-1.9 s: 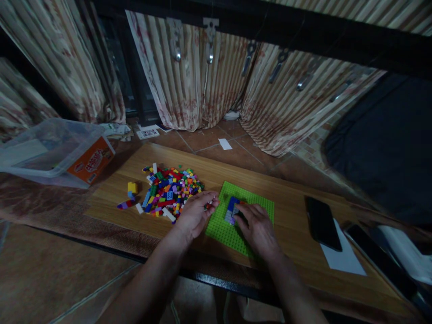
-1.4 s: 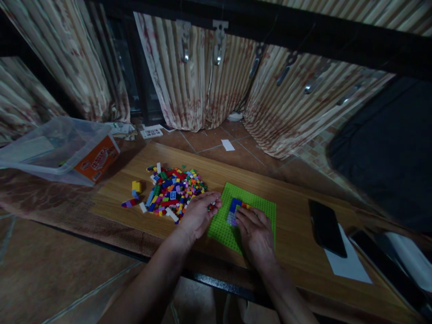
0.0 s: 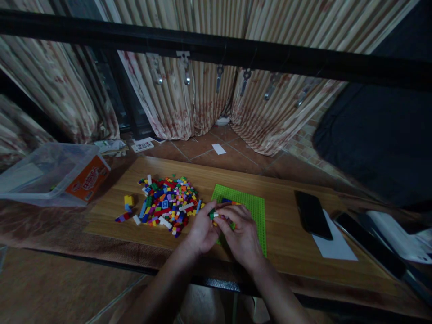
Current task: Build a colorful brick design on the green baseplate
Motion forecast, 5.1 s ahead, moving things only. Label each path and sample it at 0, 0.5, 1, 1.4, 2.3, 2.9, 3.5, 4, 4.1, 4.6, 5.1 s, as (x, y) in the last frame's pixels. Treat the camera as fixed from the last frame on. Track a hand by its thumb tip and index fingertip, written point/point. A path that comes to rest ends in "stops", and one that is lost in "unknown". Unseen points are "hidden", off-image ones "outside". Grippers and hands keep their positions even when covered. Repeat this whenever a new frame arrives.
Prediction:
handful of small colorful bricks: (214, 217) (207, 212) (201, 207) stops
dark green brick: (211, 216) (202, 212) (193, 209) stops
right hand: (217, 217)/(213, 214) (224, 213)/(220, 213) (238, 209)/(233, 208) (232, 210)/(227, 205) (233, 210)/(228, 205) (236, 210)/(228, 199) (233, 213)/(233, 203) (234, 215)/(230, 214) stops

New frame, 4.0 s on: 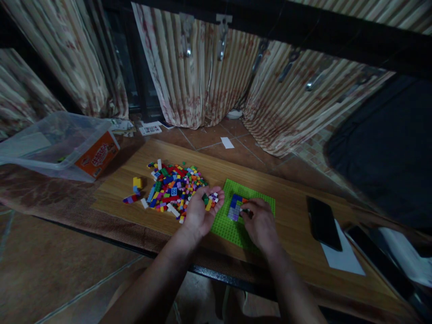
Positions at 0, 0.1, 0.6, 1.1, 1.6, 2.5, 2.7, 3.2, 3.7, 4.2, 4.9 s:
handful of small colorful bricks: (212, 200) (212, 200) (211, 200) (211, 200) (210, 199) (224, 204) (226, 206) (215, 200) stops
small white brick: hidden hidden hidden hidden hidden hidden (232, 205) (251, 208) (241, 210) (242, 208) hidden
dark green brick: (206, 200) (206, 200) (205, 200) (205, 200) (205, 200) (214, 203) (216, 205) (208, 201) stops
left hand: (210, 189)/(216, 189) (210, 188)/(216, 188) (209, 189)/(215, 188) (210, 189)/(215, 188) (209, 189)/(215, 188) (219, 192)/(229, 191) (222, 193)/(232, 191) (214, 191)/(221, 189) stops
right hand: (244, 211)/(240, 210) (244, 211)/(239, 210) (244, 211)/(238, 210) (245, 211)/(239, 210) (245, 206)/(241, 208) (238, 207)/(234, 202) (234, 208)/(230, 205) (251, 207)/(249, 206) (243, 210)/(239, 212) stops

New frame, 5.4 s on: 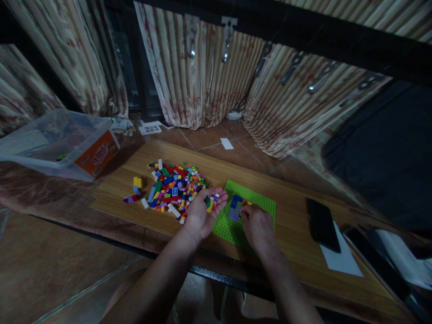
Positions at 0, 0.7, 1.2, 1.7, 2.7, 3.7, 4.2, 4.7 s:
handful of small colorful bricks: (213, 201) (213, 201) (222, 209) (230, 214) (219, 205) (218, 218) (223, 211) hidden
dark green brick: (208, 202) (208, 202) (214, 207) (222, 211) (214, 205) (224, 203) (253, 212) (243, 215)
left hand: (215, 191)/(219, 190) (215, 192)/(220, 190) (221, 195)/(232, 195) (232, 204)/(237, 202) (224, 197)/(228, 196) (219, 192)/(229, 198) (232, 204)/(231, 207) (232, 208)/(234, 213)
right hand: (245, 212)/(238, 213) (243, 209)/(245, 207) (243, 209)/(243, 207) (241, 212)/(231, 210) (245, 212)/(242, 213) (224, 207)/(221, 200) (251, 215)/(250, 210) (246, 218)/(242, 214)

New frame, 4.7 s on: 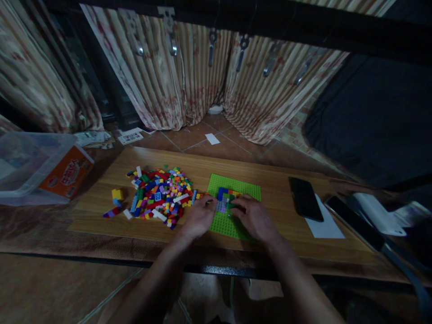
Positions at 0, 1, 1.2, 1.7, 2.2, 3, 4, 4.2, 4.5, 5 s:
yellow brick: (117, 193) (117, 193) (117, 193) (117, 193) (117, 193) (117, 193) (133, 186) (137, 185) (143, 182) (201, 194)
left hand: (216, 202)/(220, 206) (217, 203)/(221, 204) (217, 203)/(220, 205) (217, 200)/(215, 205) (158, 184)/(158, 184) (144, 175)/(155, 175) (123, 196)/(117, 197) (118, 196)/(118, 194) (141, 185)/(146, 177) (201, 196)/(200, 190)
right hand: (232, 209)/(228, 206) (235, 208)/(229, 210) (236, 208)/(230, 212) (240, 215)/(228, 211) (227, 219)/(220, 206) (206, 211)/(198, 210) (168, 219)/(162, 221) (170, 218)/(164, 219) (175, 209)/(173, 198) (202, 203)/(199, 192)

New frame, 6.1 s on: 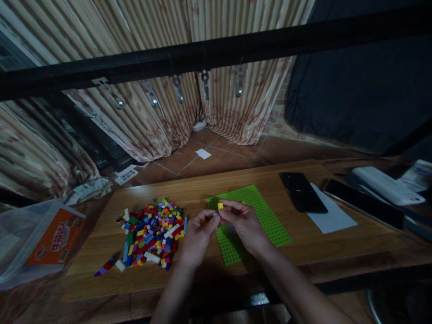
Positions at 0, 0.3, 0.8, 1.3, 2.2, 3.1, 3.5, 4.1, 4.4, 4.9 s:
yellow brick: (221, 206) (233, 199) (226, 210) stops
yellow rectangular brick: hidden hidden hidden hidden (201, 222) (243, 197) (233, 206) stops
left hand: (222, 218)/(220, 216) (205, 209)/(206, 213) (186, 216)/(188, 216) (178, 222)/(178, 215) (193, 204)/(206, 204) (220, 211)/(218, 205) (229, 215)/(226, 206) (229, 215)/(228, 205) (230, 216)/(234, 207) (229, 221)/(234, 209)
right hand: (219, 210)/(219, 201) (231, 205)/(230, 198) (224, 216)/(223, 209) (222, 215)/(223, 209) (227, 212)/(228, 197) (248, 197)/(241, 196) (236, 202)/(233, 205) (232, 202)/(230, 206) stops

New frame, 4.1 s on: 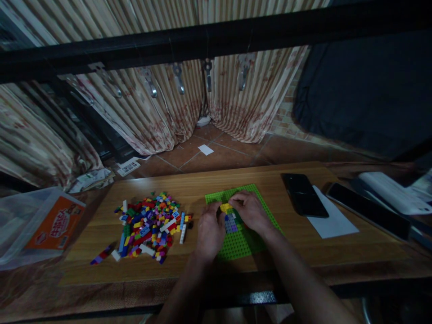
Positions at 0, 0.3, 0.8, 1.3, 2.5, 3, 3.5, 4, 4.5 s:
long white brick: hidden hidden hidden hidden (164, 230) (166, 231) (205, 212) (238, 200) (231, 210)
left hand: (226, 213)/(226, 203) (226, 215)/(231, 205) (225, 219)/(231, 208) (201, 208)/(203, 193) (122, 211)/(126, 206) (113, 215)/(117, 211) (151, 207)/(155, 203) (208, 209)/(211, 199) (219, 211)/(223, 198)
right hand: (230, 201)/(228, 204) (229, 201)/(227, 204) (229, 201)/(228, 206) (237, 206)/(229, 198) (177, 233)/(169, 227) (166, 232)/(163, 232) (205, 211)/(206, 207) (242, 202)/(238, 200) (237, 209)/(229, 207)

